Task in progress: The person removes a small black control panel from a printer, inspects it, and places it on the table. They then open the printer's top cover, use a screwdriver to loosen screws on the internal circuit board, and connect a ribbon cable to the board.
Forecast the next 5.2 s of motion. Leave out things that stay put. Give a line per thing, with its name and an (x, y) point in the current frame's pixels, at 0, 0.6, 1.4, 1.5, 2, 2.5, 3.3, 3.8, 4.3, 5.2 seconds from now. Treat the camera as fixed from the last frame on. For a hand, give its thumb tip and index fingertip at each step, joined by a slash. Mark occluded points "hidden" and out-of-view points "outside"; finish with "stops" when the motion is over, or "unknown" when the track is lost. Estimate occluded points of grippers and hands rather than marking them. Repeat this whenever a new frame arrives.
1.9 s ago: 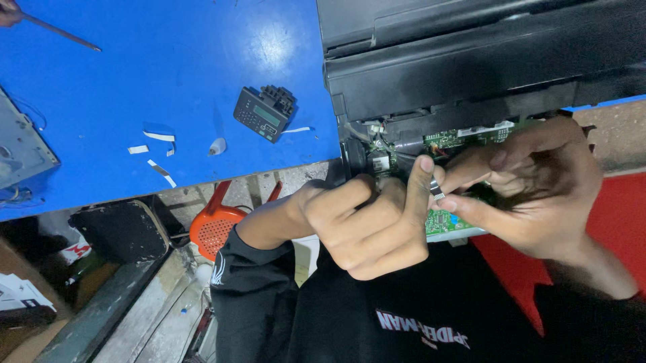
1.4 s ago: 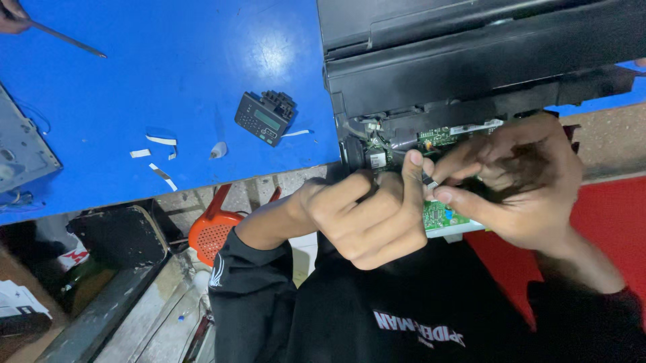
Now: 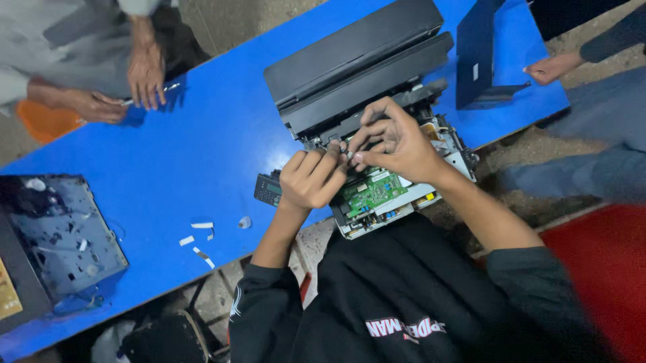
black flat ribbon cable: (348, 158) (342, 166) (343, 164) (345, 166) (355, 163) (360, 161) stops
left hand: (343, 151)/(335, 164) (340, 164)/(334, 174) (340, 172)/(336, 175) (344, 170)/(340, 173) (354, 166)/(350, 173) (356, 167)/(353, 167) (369, 175)/(353, 163) (355, 166)/(348, 154) (354, 168)/(348, 158) (355, 169)/(349, 159)
right hand: (361, 156)/(366, 121) (352, 164)/(355, 129) (353, 163)/(356, 124) (354, 164)/(357, 125) (368, 163)/(369, 122) (375, 160)/(377, 121) (370, 155)/(370, 135) (370, 158)/(367, 133) (371, 159)/(366, 134) (369, 158)/(365, 127)

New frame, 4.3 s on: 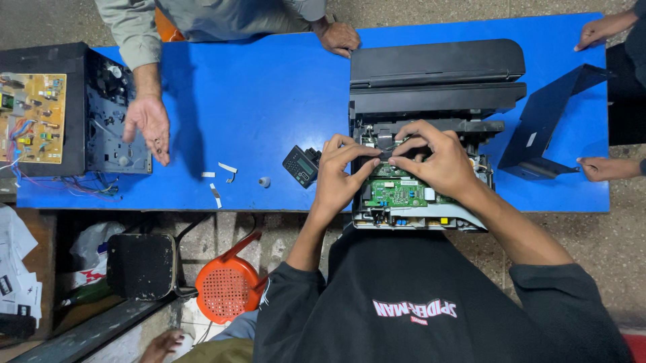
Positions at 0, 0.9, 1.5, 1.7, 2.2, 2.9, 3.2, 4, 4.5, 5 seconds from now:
black flat ribbon cable: (385, 156) (386, 156) (385, 157) (384, 156) (385, 157) (388, 156) (386, 154) (383, 147) (383, 141) (382, 140)
left hand: (377, 163)/(376, 152) (377, 164)/(376, 153) (377, 164)/(375, 159) (380, 164)/(369, 165) (381, 163)/(357, 169) (382, 165)/(357, 173) (381, 163)/(360, 167) (375, 158)/(349, 157) (376, 154)/(358, 154) (383, 151)/(359, 147)
right hand: (393, 162)/(399, 140) (393, 160)/(401, 133) (392, 163)/(403, 137) (391, 163)/(403, 144) (392, 166)/(404, 148) (393, 165)/(404, 149) (392, 163)/(401, 142) (388, 158)/(395, 136) (388, 149)/(393, 127) (425, 151)/(431, 141)

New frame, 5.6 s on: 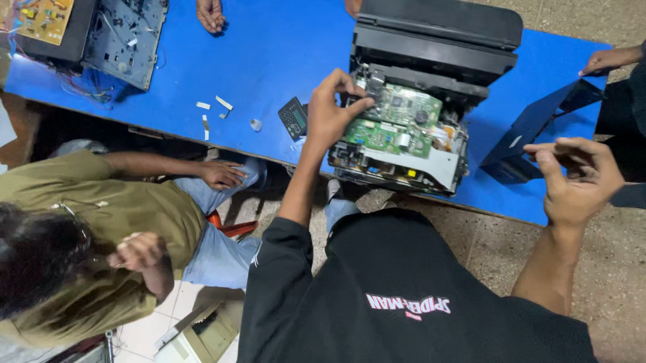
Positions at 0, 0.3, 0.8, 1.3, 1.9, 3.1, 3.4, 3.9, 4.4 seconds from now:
left hand: (372, 102)/(348, 94) (347, 106)/(336, 89) (320, 196)/(307, 189) (348, 257)/(340, 259) (330, 236)/(321, 233) (314, 229)/(306, 226) (314, 229)/(307, 228) (315, 229)/(307, 228) (319, 225)/(312, 222)
right hand: (539, 149)/(556, 145) (521, 178)/(549, 160) (428, 215)/(455, 178) (429, 198)/(452, 165) (431, 201)/(445, 164) (420, 165)/(438, 146) (425, 154)/(440, 135) (426, 149)/(437, 130) (423, 152)/(434, 133)

